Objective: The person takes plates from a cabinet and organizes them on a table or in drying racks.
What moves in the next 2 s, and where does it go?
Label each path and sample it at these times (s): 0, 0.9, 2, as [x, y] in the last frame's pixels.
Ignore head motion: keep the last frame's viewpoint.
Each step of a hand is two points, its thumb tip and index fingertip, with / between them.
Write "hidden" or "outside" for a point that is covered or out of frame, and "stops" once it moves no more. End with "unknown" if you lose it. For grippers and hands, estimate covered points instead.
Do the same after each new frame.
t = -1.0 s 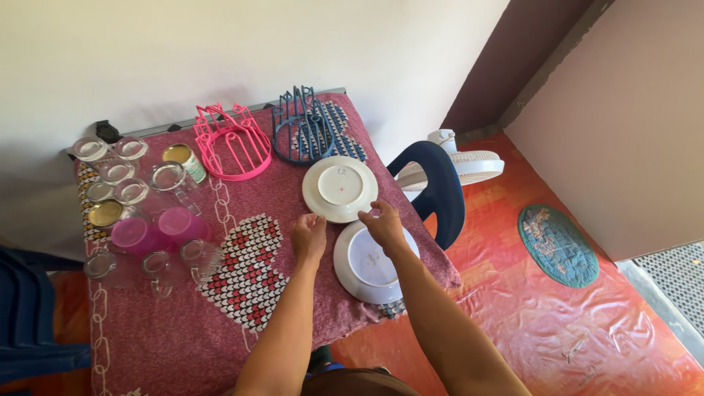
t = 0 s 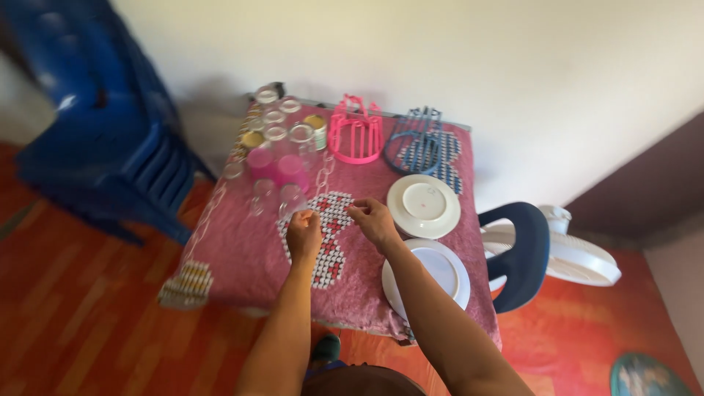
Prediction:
left hand: [315, 212]/[311, 213] [186, 378]/[185, 370] outside
right hand: [348, 209]/[352, 205] [240, 322]/[237, 317] outside

